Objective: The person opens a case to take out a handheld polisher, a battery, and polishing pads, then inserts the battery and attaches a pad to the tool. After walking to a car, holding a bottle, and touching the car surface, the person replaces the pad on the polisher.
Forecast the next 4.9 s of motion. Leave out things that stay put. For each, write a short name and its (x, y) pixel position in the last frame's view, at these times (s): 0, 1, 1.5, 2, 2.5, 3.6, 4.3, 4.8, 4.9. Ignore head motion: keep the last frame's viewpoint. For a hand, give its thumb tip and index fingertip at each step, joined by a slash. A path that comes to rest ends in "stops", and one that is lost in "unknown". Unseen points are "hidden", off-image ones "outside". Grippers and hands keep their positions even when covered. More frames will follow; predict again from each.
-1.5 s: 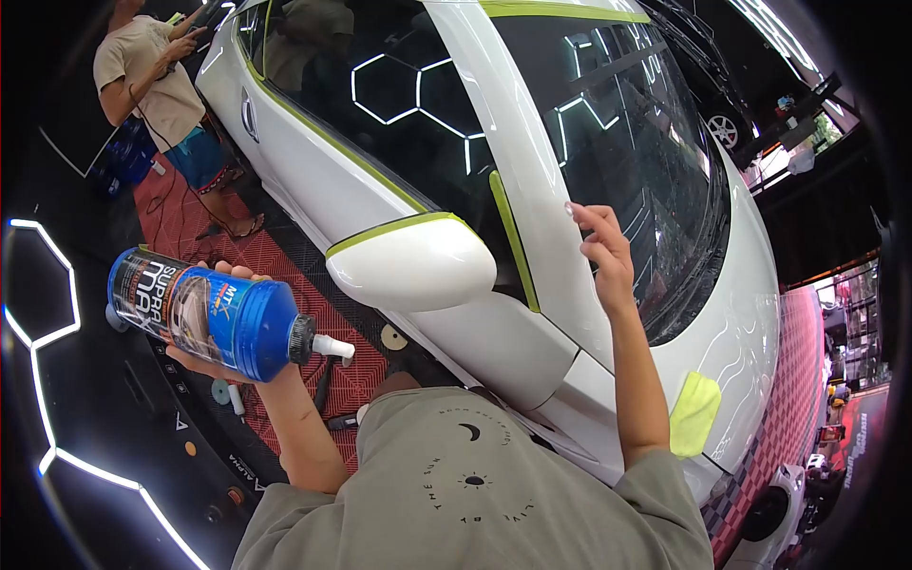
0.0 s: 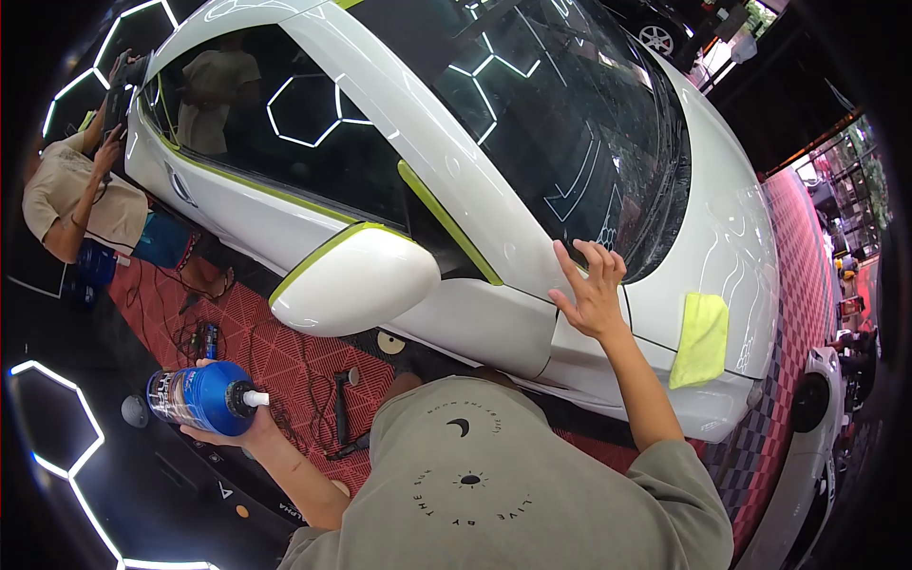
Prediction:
blue polish bottle with white nozzle: (202, 398) (202, 422) (201, 410) (199, 397) (197, 381) (177, 365) (190, 359) (190, 368) (192, 369)
left hand: (185, 426)/(189, 365) (186, 444)/(188, 390) (182, 435)/(187, 385) (178, 416)/(187, 368) (172, 399)/(183, 357) (166, 378)/(159, 352) (163, 375)/(175, 338) (165, 385)/(180, 347) (165, 386)/(180, 346)
right hand: (551, 291)/(554, 250) (502, 267)/(490, 228) (506, 278)/(514, 229) (536, 311)/(543, 264) (541, 306)/(554, 261) (573, 304)/(606, 279) (549, 307)/(575, 276) (511, 280)/(539, 237) (509, 282)/(535, 237)

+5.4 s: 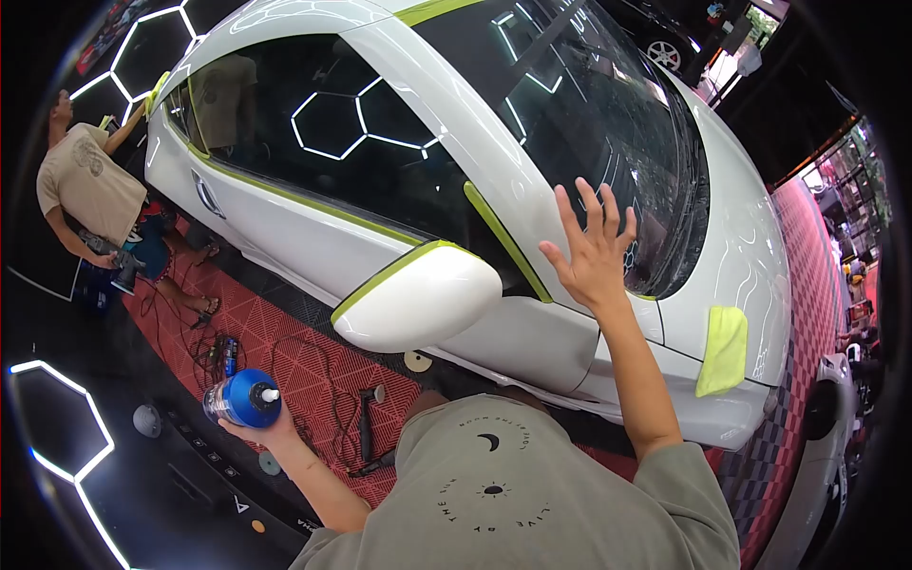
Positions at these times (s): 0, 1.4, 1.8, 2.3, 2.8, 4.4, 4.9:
blue polish bottle with white nozzle: (244, 399) hidden (511, 467) (517, 481) (488, 442) hidden hidden
left hand: (218, 417)/(232, 384) (260, 431)/(266, 402) (490, 458)/(513, 450) (511, 493)/(506, 488) (380, 477)/(366, 477) unknown
right hand: (543, 242)/(561, 195) (560, 380)/(582, 335) (547, 471)/(547, 428) (512, 484)/(520, 453) (479, 445)/(489, 418) unknown

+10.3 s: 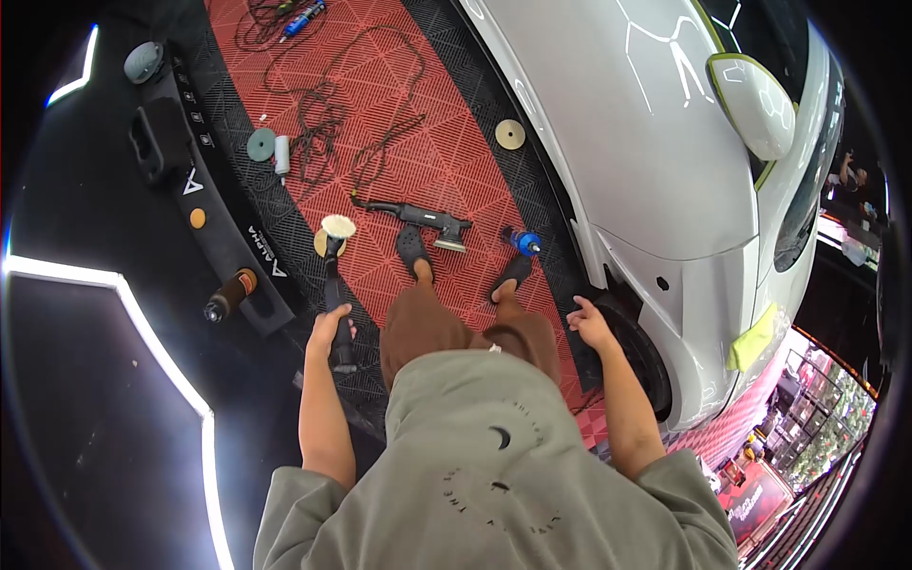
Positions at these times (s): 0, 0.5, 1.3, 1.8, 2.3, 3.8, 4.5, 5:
slim black cordless polisher with wool pad: (335, 299) (387, 351) (402, 397) (416, 403) (389, 392) (356, 403) (372, 376) (385, 386)
left hand: (351, 305)/(349, 313) (403, 364)/(395, 370) (412, 395)/(421, 402) (420, 402)/(427, 400) (413, 407)/(417, 412) (367, 401)/(368, 409) (392, 437)/(356, 383) (397, 446)/(363, 396)
right hand: (570, 315)/(573, 293) (519, 262)/(519, 245) (296, 127)/(279, 103) (355, 275)/(347, 267) (523, 231)/(514, 204) (553, 316)/(555, 295) (506, 520)/(562, 517) outside

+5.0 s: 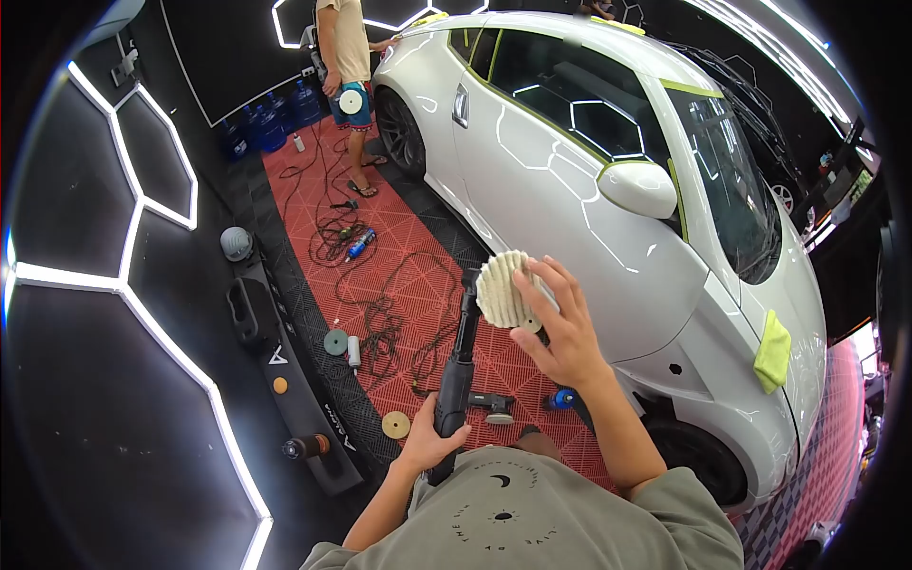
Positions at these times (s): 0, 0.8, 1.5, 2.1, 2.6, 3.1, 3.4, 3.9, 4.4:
slim black cordless polisher with wool pad: (457, 375) (440, 377) (425, 382) (419, 387) (431, 399) (434, 388) (421, 391) (432, 413) (443, 396)
left hand: (466, 424)/(444, 393) (458, 425)/(444, 400) (446, 427)/(428, 405) (443, 427)/(428, 408) (448, 431)/(435, 409) (453, 434)/(437, 411) (449, 432)/(435, 408) (453, 442)/(439, 422) (458, 440)/(442, 415)
right hand: (514, 329)/(522, 273) (449, 333)/(470, 276) (411, 349)/(420, 279) (425, 311)/(438, 240) (428, 401)/(420, 339) (465, 335)/(483, 256) (467, 386)/(478, 324) (429, 420)/(421, 357) (472, 382)/(486, 328)

